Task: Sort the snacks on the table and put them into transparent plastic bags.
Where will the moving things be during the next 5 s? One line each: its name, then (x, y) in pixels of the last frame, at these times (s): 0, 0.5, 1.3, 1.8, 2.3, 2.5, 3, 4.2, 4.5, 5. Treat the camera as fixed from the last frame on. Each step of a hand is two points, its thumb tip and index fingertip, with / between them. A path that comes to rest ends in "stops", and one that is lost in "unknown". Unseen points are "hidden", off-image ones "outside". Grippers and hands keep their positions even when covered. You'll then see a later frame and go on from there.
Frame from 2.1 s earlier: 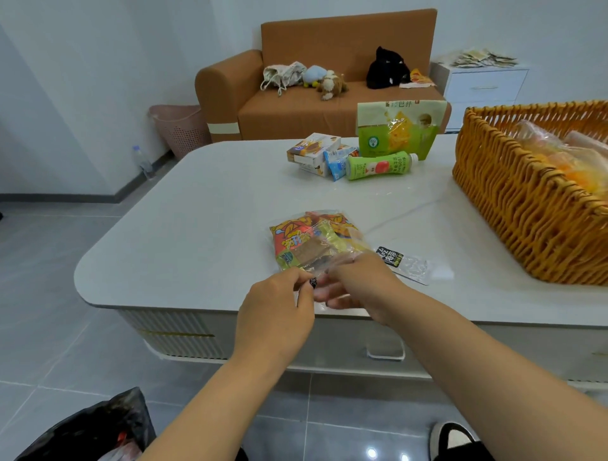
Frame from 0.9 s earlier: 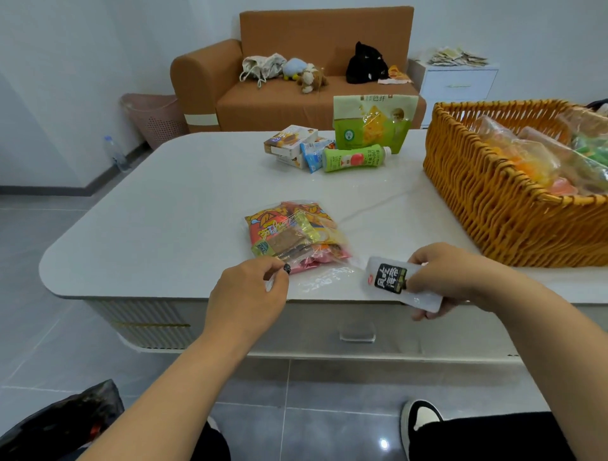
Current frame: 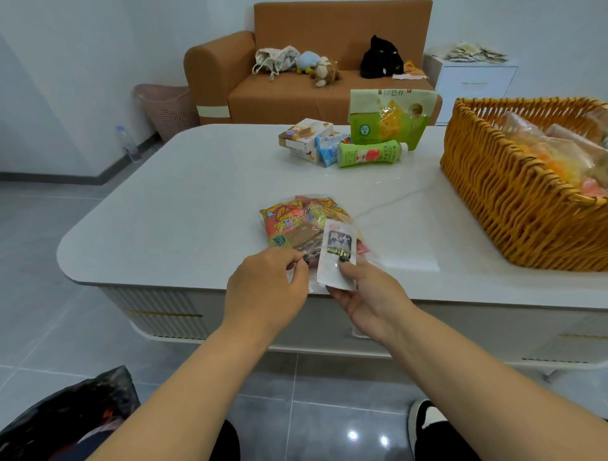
clear bag of assorted snacks with pink packets: (306, 230) (310, 234) (309, 235) (305, 234) (314, 237) (317, 239) (333, 229) (336, 278) (338, 279) (343, 274)
small white sachet with black label: (338, 254) (343, 237) (342, 228) (335, 217) (343, 223) (347, 226) hidden hidden hidden hidden
left hand: (298, 257)/(304, 262) (297, 264)/(303, 267) (297, 269)/(304, 273) (302, 272)/(308, 275) (290, 295)/(309, 243) (287, 293)/(312, 261) (301, 217)/(321, 217) (290, 229)/(305, 220) (291, 226)/(308, 211) (302, 228)/(310, 217)
right hand: (335, 269)/(329, 254) (347, 267)/(349, 254) (358, 261)/(392, 253) (366, 247)/(362, 245) (377, 261)/(365, 255) (382, 289)/(367, 262) (370, 260)/(374, 216) (362, 215)/(369, 221) (381, 220)/(368, 216) (387, 218)/(373, 210)

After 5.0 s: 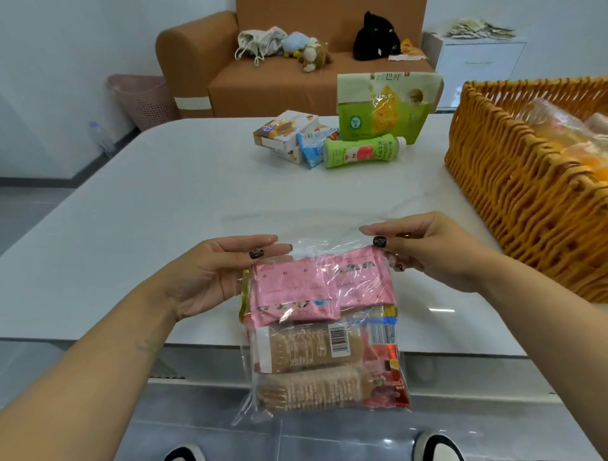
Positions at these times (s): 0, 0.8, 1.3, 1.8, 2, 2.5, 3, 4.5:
clear bag of assorted snacks with pink packets: (323, 325) (328, 304) (335, 307) (344, 303) (342, 304) (337, 308) (334, 309) (406, 430)
left hand: (264, 270)/(280, 248) (260, 249)/(254, 241) (243, 205)/(273, 211) (353, 286)/(326, 233) (346, 286)/(324, 236) (319, 277)/(291, 250) (310, 278)/(282, 243) outside/(363, 372)
right hand: (381, 243)/(362, 235) (386, 237)/(377, 236) (393, 250)/(377, 253) (396, 244)/(386, 243) (382, 212)/(354, 200) (352, 267)/(351, 245) (332, 283)/(328, 247) (470, 375)/(438, 346)

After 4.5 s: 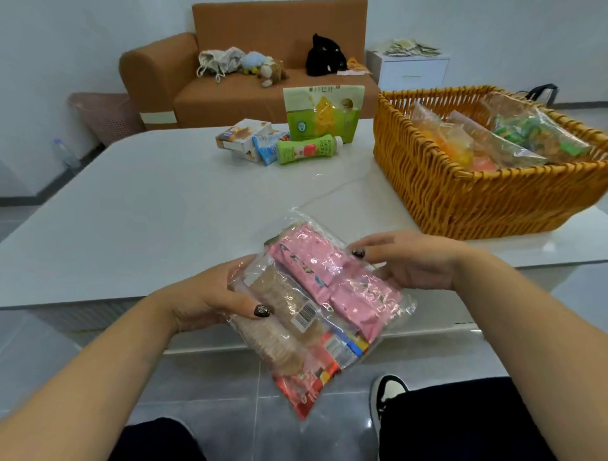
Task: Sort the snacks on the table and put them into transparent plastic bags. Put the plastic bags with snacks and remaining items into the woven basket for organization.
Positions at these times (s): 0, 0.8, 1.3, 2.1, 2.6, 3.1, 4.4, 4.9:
clear bag of assorted snacks with pink packets: (318, 306) (428, 260) outside outside (586, 109) (581, 127) outside outside
clear bag of green candies: (534, 131) (534, 131) (534, 138) (533, 147) (537, 144) (534, 150) (515, 131) (522, 137)
left hand: (266, 321)/(291, 277) (370, 188)/(357, 174) (445, 139)/(431, 125) (540, 130)/(522, 148) (540, 119)/(528, 146) (540, 122)/(523, 147) (496, 119)/(495, 121) (385, 150)/(377, 143)
right hand: (354, 267)/(344, 263) (427, 274)/(417, 257) (572, 83)/(589, 74) outside (557, 110)/(561, 89) (555, 137)/(562, 123) (527, 119)/(536, 92) (419, 156)/(410, 135)

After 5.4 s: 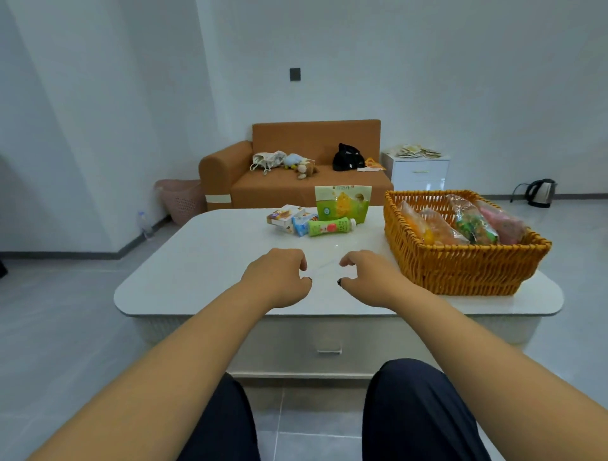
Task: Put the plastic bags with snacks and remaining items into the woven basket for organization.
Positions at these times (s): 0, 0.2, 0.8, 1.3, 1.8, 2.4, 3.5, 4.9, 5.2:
large green snack pouch: (343, 202) (343, 202) (343, 202) (343, 202) (343, 202) (343, 202) (345, 202) (426, 218) (420, 229)
left hand: (310, 275)/(306, 264) (301, 279)/(298, 269) (298, 271)/(296, 262) (304, 264)/(299, 264) (299, 214)/(285, 212) (286, 207)/(275, 205) (320, 191)/(328, 185) (397, 203)/(373, 205) (392, 208)/(390, 211)
right hand: (338, 276)/(340, 258) (333, 278)/(336, 262) (327, 262)/(326, 251) (319, 265)/(320, 262) (327, 222)/(331, 218) (314, 206)/(316, 204) (343, 187)/(342, 186) (434, 184)/(416, 192) (429, 195)/(410, 200)

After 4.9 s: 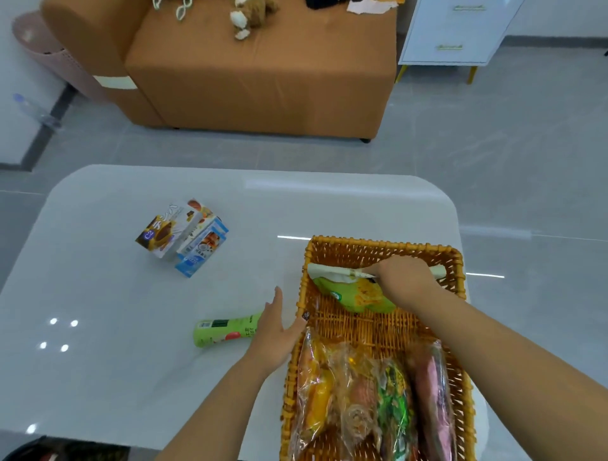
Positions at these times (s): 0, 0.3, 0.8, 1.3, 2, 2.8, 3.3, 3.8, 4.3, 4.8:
large green snack pouch: (369, 285) (364, 281) (368, 282) (405, 291) stops
green drink bottle: (233, 329) (233, 329) (230, 348) (242, 323) stops
white C2 chocolate biscuit box: (167, 228) (167, 228) (167, 228) (167, 228) (179, 231) (226, 251) (225, 252) (254, 253) (333, 248) (373, 290)
white oat cookie box: (194, 224) (194, 224) (194, 224) (194, 224) (194, 224) (195, 227) (199, 235) (168, 256) (270, 247) (320, 277)
left hand: (306, 311)/(277, 283) (297, 314)/(302, 298) (258, 356)/(259, 330) (214, 274)/(213, 251) (187, 244)/(150, 221) (191, 234)/(173, 221) (202, 239)/(178, 230) (174, 249)/(165, 248) (271, 240)/(266, 235) (331, 271)/(324, 262)
right hand: (387, 269)/(357, 266) (379, 267)/(351, 257) (351, 278)/(340, 257) (245, 255)/(238, 244) (206, 241)/(209, 235) (233, 234)/(230, 232) (232, 233)/(228, 230) (259, 241)/(266, 230) (346, 245)/(355, 227) (382, 274)/(387, 251)

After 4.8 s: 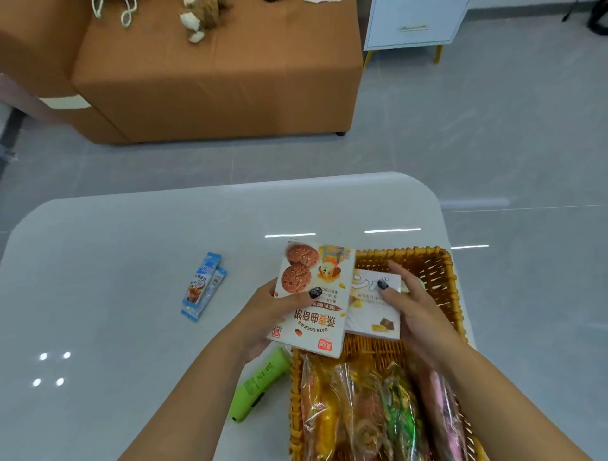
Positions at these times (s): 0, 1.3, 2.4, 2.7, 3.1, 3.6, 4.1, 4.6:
white C2 chocolate biscuit box: (369, 303) (443, 325) (353, 335) (350, 343) (345, 340) stops
white oat cookie box: (313, 298) (344, 325) (346, 315) (349, 323) stops
slim blue snack packet: (201, 280) (201, 280) (201, 280) (201, 280) (201, 280) (213, 271) (200, 288) (265, 281)
slim blue snack packet: (208, 294) (208, 294) (208, 294) (208, 294) (208, 294) (221, 282) (215, 304) (293, 280)
left hand: (324, 303)/(315, 288) (328, 326)/(328, 308) (330, 340)/(334, 318) (316, 319)/(320, 307) (212, 309)/(204, 301) (216, 293)/(202, 282) (212, 302)/(194, 299) (272, 286)/(263, 281)
right hand: (377, 293)/(379, 266) (477, 352)/(477, 330) (356, 339)/(379, 309) (370, 342)/(377, 321) (304, 319)/(296, 309) (235, 308)/(222, 301) (250, 307)/(239, 299) (286, 308)/(292, 304)

